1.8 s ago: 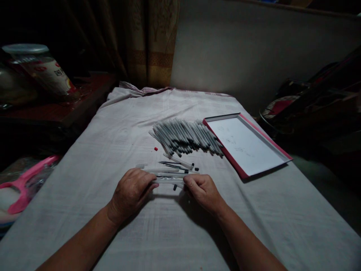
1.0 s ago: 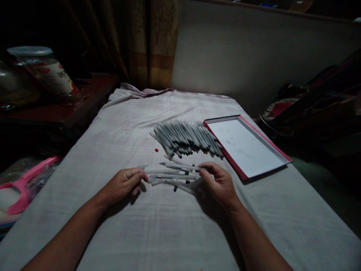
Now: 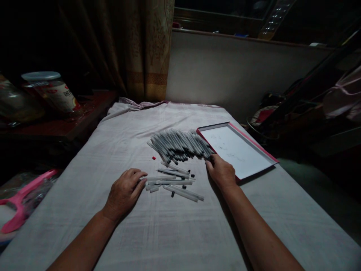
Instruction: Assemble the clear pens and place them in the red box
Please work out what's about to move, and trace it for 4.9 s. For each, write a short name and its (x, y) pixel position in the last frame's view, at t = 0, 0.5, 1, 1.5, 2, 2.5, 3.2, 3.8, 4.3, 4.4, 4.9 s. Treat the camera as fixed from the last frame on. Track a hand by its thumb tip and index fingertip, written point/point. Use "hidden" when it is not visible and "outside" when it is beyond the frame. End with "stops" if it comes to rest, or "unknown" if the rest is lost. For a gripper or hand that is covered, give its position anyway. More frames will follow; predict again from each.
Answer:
clear pen: hidden (204, 146) (201, 156) (167, 184) (168, 185) (168, 186) (167, 185) (168, 185) (167, 185) (168, 185) (161, 183)
left hand: (145, 179)/(146, 176) (143, 178)/(145, 175) (144, 180)/(142, 183) (151, 192)/(151, 184) (151, 191)/(152, 189) (151, 191)/(151, 188) (151, 191)/(151, 188) (151, 191)/(151, 189) (151, 192)/(152, 189) (152, 192)/(152, 192) (148, 188)/(148, 190)
right hand: (208, 161)/(209, 158) (212, 154)/(211, 154) (214, 160)/(211, 165) (187, 180)/(186, 190) (189, 184)/(184, 189) (189, 182)/(188, 188) (188, 183)/(188, 184) (188, 182)/(187, 181) (188, 183)/(187, 182) (189, 183)/(189, 181) (199, 173)/(197, 172)

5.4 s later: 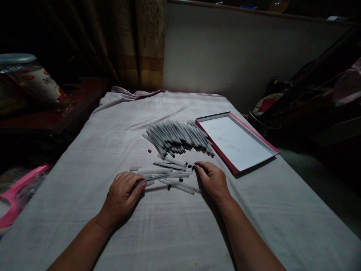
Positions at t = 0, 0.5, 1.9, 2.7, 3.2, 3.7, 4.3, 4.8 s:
clear pen: (158, 177) (162, 178) (165, 180) (171, 167) hidden hidden hidden hidden
clear pen: hidden hidden hidden hidden hidden (167, 146) (163, 181) (164, 181)
left hand: (144, 183)/(145, 182) (145, 184)/(146, 182) (147, 188)/(149, 185) (129, 172)/(130, 164) (127, 170)/(131, 167) (126, 170)/(131, 168) (146, 188)/(147, 179) (145, 191)/(146, 186)
right hand: (198, 166)/(193, 165) (186, 174)/(181, 176) (182, 174)/(184, 185) (186, 171)/(182, 168) (173, 157)/(174, 159) (175, 152)/(176, 155) (183, 181)/(183, 194) (185, 180)/(184, 187)

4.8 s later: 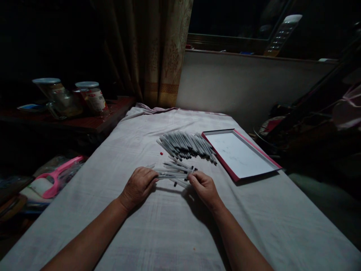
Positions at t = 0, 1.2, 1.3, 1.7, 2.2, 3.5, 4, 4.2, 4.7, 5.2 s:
clear pen: (172, 175) (171, 174) (170, 174) (170, 174) (169, 175) (159, 167) (159, 167) (171, 176) (170, 178) (185, 168)
left hand: (157, 180)/(158, 178) (155, 176)/(156, 173) (153, 175)/(155, 174) (154, 175)/(155, 172) (153, 176)/(155, 173) (146, 168)/(145, 169) (146, 169)/(145, 170) (154, 175)/(154, 176) (156, 178)/(156, 178) (144, 170)/(143, 181)
right hand: (189, 176)/(188, 183) (187, 175)/(187, 183) (186, 176)/(184, 180) (187, 175)/(186, 182) (187, 175)/(186, 181) (201, 167)/(200, 171) (199, 171)/(197, 170) (193, 173)/(190, 180) (187, 176)/(188, 183) (200, 170)/(198, 170)

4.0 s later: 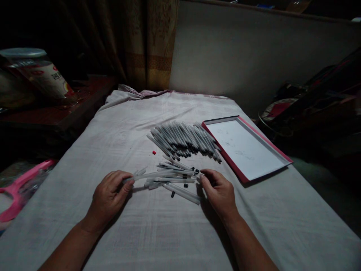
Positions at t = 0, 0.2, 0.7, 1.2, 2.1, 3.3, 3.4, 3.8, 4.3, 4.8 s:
clear pen: (151, 175) (166, 188) (165, 191) (184, 175) (174, 168) hidden hidden hidden hidden hidden
clear pen cap: hidden hidden hidden (132, 180) (135, 171) hidden hidden hidden hidden hidden
left hand: (132, 182)/(132, 180) (144, 190)/(145, 189) (147, 194)/(147, 193) (129, 185)/(129, 199) (132, 175)/(135, 170) (142, 190)/(144, 187) (145, 192)/(145, 187) (145, 192)/(147, 189) (144, 193)/(144, 195) (145, 193)/(146, 194)
right hand: (202, 176)/(199, 174) (196, 182)/(192, 189) (188, 187)/(189, 195) (204, 179)/(202, 178) (190, 168)/(185, 168) (184, 182)/(181, 182) (186, 182)/(183, 182) (185, 183)/(182, 187) (186, 182)/(182, 188) (184, 184)/(181, 184)

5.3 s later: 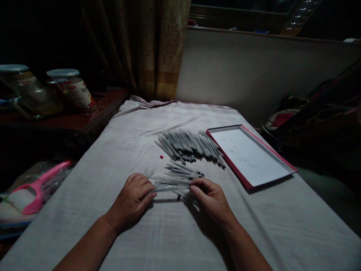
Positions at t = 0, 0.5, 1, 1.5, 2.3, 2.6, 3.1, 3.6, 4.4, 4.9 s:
clear pen: (171, 188) (166, 186) (168, 187) (173, 187) (177, 187) (176, 191) (181, 170) (183, 169) hidden hidden
clear pen: hidden hidden hidden hidden hidden hidden hidden (210, 151) (171, 183) (169, 185)
left hand: (155, 193)/(154, 196) (153, 190)/(151, 197) (153, 191)/(155, 189) (154, 192)/(156, 189) (157, 193)/(160, 188) (162, 198)/(163, 195) (143, 175)/(145, 171) (143, 177)/(145, 171) (151, 185)/(152, 171) (152, 189)/(154, 188)
right hand: (191, 188)/(190, 188) (205, 175)/(203, 176) (208, 176)/(203, 178) (193, 187)/(191, 191) (196, 184)/(196, 197) (188, 189)/(190, 202) (194, 176)/(191, 176) (217, 162)/(217, 158) (188, 181)/(186, 184) (187, 185)/(184, 183)

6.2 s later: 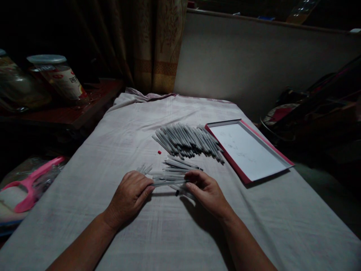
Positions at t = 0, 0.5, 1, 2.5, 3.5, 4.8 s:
clear pen: (169, 182) (164, 181) (166, 181) (166, 178) (172, 190) (184, 165)
left hand: (152, 187)/(153, 187) (152, 186)/(152, 187) (152, 186)/(152, 184) (151, 185)/(151, 181) (159, 196)/(154, 199) (152, 179)/(154, 172)
right hand: (187, 183)/(184, 177) (203, 172)/(202, 172) (206, 174)/(201, 174) (200, 175)/(201, 186) (187, 186)/(190, 197) (203, 164)/(199, 163)

